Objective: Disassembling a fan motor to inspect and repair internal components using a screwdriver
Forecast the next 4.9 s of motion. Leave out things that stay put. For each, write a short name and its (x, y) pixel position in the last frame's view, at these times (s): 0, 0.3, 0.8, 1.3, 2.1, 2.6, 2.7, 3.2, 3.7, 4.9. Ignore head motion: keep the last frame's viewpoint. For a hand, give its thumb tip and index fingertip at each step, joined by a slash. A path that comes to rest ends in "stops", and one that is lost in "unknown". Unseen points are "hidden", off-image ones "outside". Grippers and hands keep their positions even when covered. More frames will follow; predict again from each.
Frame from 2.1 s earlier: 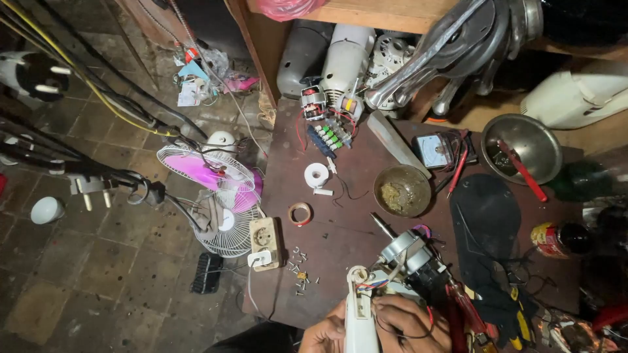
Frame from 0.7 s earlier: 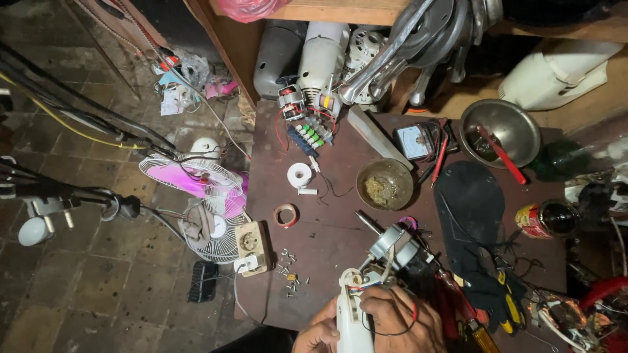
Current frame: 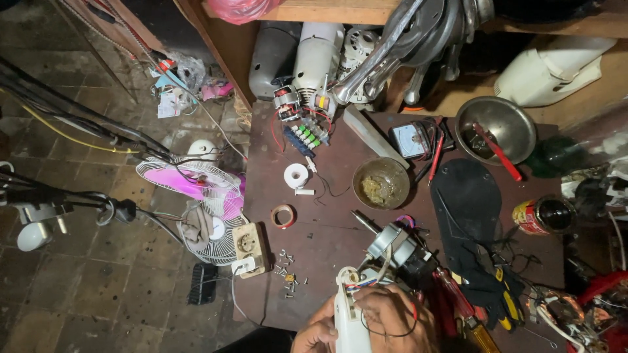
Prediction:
left hand: (330, 338)/(349, 295) (328, 338)/(351, 295) (330, 343)/(351, 296) (328, 341)/(351, 297) (328, 342)/(350, 296) (329, 340)/(349, 294) (329, 343)/(351, 293) (329, 338)/(349, 293) (328, 334)/(346, 287) (328, 336)/(341, 285)
right hand: (365, 315)/(363, 307) (364, 314)/(361, 300) (362, 305)/(361, 304) (356, 312)/(355, 305) (360, 313)/(355, 302) (358, 309)/(353, 303) (356, 310)/(354, 300) (359, 306)/(360, 302) (356, 309)/(349, 293) (358, 305)/(355, 296)

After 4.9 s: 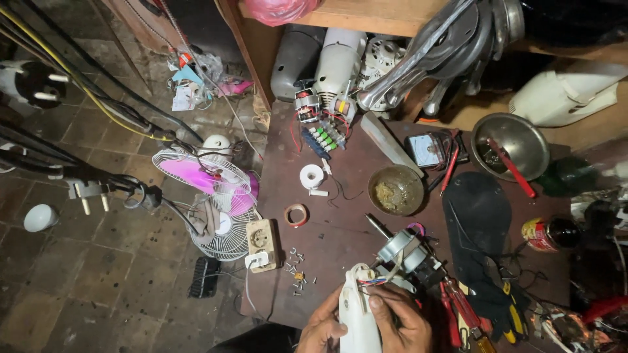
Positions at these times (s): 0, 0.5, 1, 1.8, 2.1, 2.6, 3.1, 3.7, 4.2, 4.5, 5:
white plastic fan stand housing: (358, 320) (362, 322) (359, 321) (361, 319) (359, 318) (351, 311) (355, 316) (354, 324) (353, 326) (352, 335) (356, 343)
left hand: (338, 336)/(353, 286) (339, 340)/(360, 288) (338, 337)/(355, 285) (339, 336)/(359, 287) (340, 334)/(356, 284) (344, 302)/(350, 279) (347, 302)/(355, 281) (343, 301)/(358, 286) (343, 301)/(359, 289) (344, 299)/(362, 297) (335, 281)/(361, 302)
right hand: (370, 306)/(367, 297) (374, 305)/(374, 299) (369, 304)/(368, 293) (367, 303)/(372, 293) (369, 306)/(366, 295) (364, 316)/(364, 290) (373, 304)/(367, 293) (373, 291)/(368, 280) (374, 294)/(363, 286) (373, 286)/(361, 278) (371, 275)/(363, 274)

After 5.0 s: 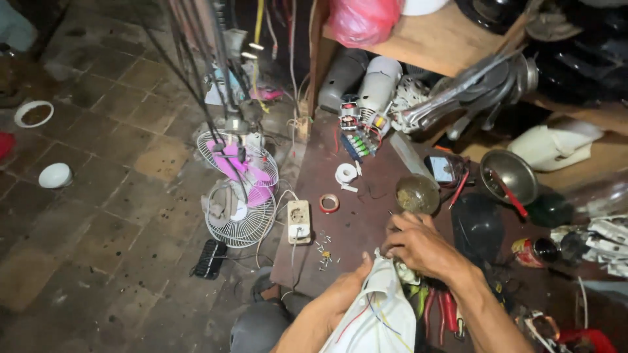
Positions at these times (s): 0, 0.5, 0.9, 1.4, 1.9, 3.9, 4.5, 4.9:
white plastic fan stand housing: (377, 312) (384, 312) (387, 315) (390, 312) (391, 304) (380, 324) (378, 296) (380, 296)
left hand: (365, 257)/(381, 281) (366, 255)/(384, 282) (367, 255)/(386, 280) (367, 260)/(389, 285) (367, 263)/(390, 285) (364, 280)/(376, 287) (365, 285)/(363, 282) (371, 288)/(362, 277)
right hand: (395, 256)/(388, 255) (392, 257)/(387, 257) (401, 262)/(393, 241) outside/(398, 328) outside/(388, 330) unknown

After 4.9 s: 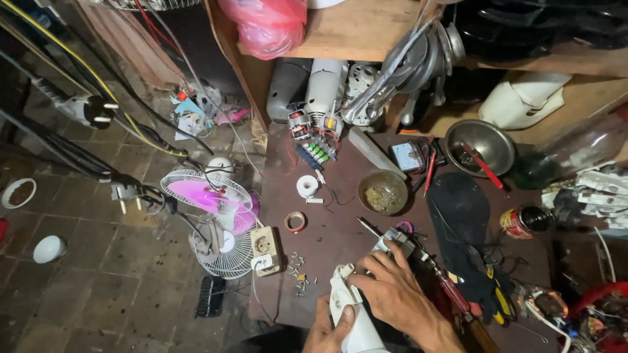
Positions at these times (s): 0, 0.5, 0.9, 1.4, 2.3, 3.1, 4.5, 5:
white plastic fan stand housing: (354, 320) (360, 328) (365, 337) (365, 350) (365, 350) (350, 350) outside (386, 350)
left hand: (347, 311)/(341, 296) (337, 295)/(348, 289) (336, 287)/(360, 294) (338, 292)/(363, 302) (340, 290)/(363, 305) (328, 290)/(346, 309) (360, 315)/(346, 301) (356, 308)/(349, 301)
right hand: (364, 287)/(354, 285) (382, 281)/(378, 270) outside outside outside outside unknown

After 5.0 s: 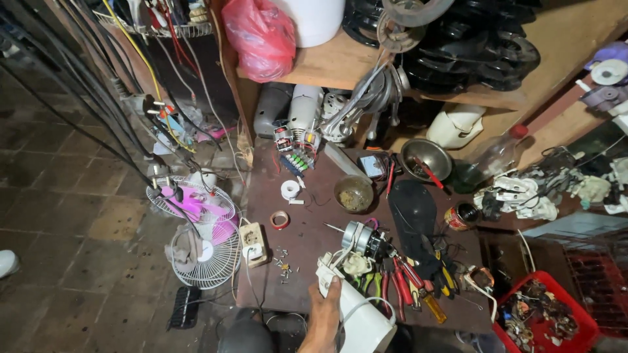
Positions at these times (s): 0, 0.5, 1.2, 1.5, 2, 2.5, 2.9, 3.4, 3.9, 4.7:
white plastic fan stand housing: (359, 316) (355, 309) (349, 301) (349, 301) (345, 307) (344, 317) (349, 322) (358, 336) outside outside
silver fan motor with shaft and wires: (362, 239) (362, 239) (360, 236) (365, 231) (406, 254) (400, 264) (395, 267) (379, 271) (388, 316) outside
left hand: (334, 281)/(327, 281) (336, 279)/(326, 278) (335, 282)/(323, 282) (336, 285)/(326, 281) (346, 306)/(326, 286) (346, 313)/(325, 289) (352, 318)/(331, 290) (358, 326)/(334, 292) (311, 343)/(350, 317) outside

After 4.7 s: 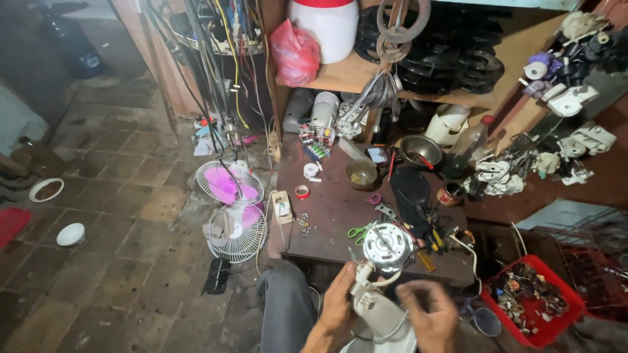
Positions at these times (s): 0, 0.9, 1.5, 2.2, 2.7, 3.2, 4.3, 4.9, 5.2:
white plastic fan stand housing: (383, 319) (386, 328) (373, 332) (363, 331) (350, 333) (355, 350) (345, 329) (348, 337) (344, 336)
silver fan motor with shaft and wires: (387, 247) (397, 257) (371, 270) (354, 278) (334, 276) (314, 288) (312, 245) stops
left hand: (351, 269)/(369, 269) (354, 282)/(375, 280) (338, 298)/(351, 283) (329, 294)/(341, 274) (306, 286)/(327, 271) (284, 302)/(308, 264) (288, 246)/(305, 239) stops
right hand: (401, 293)/(410, 287) (387, 298)/(384, 305) (418, 288)/(411, 232) (393, 314)/(373, 266) (369, 325)/(362, 295) (363, 331)/(345, 315) outside/(389, 326) outside outside

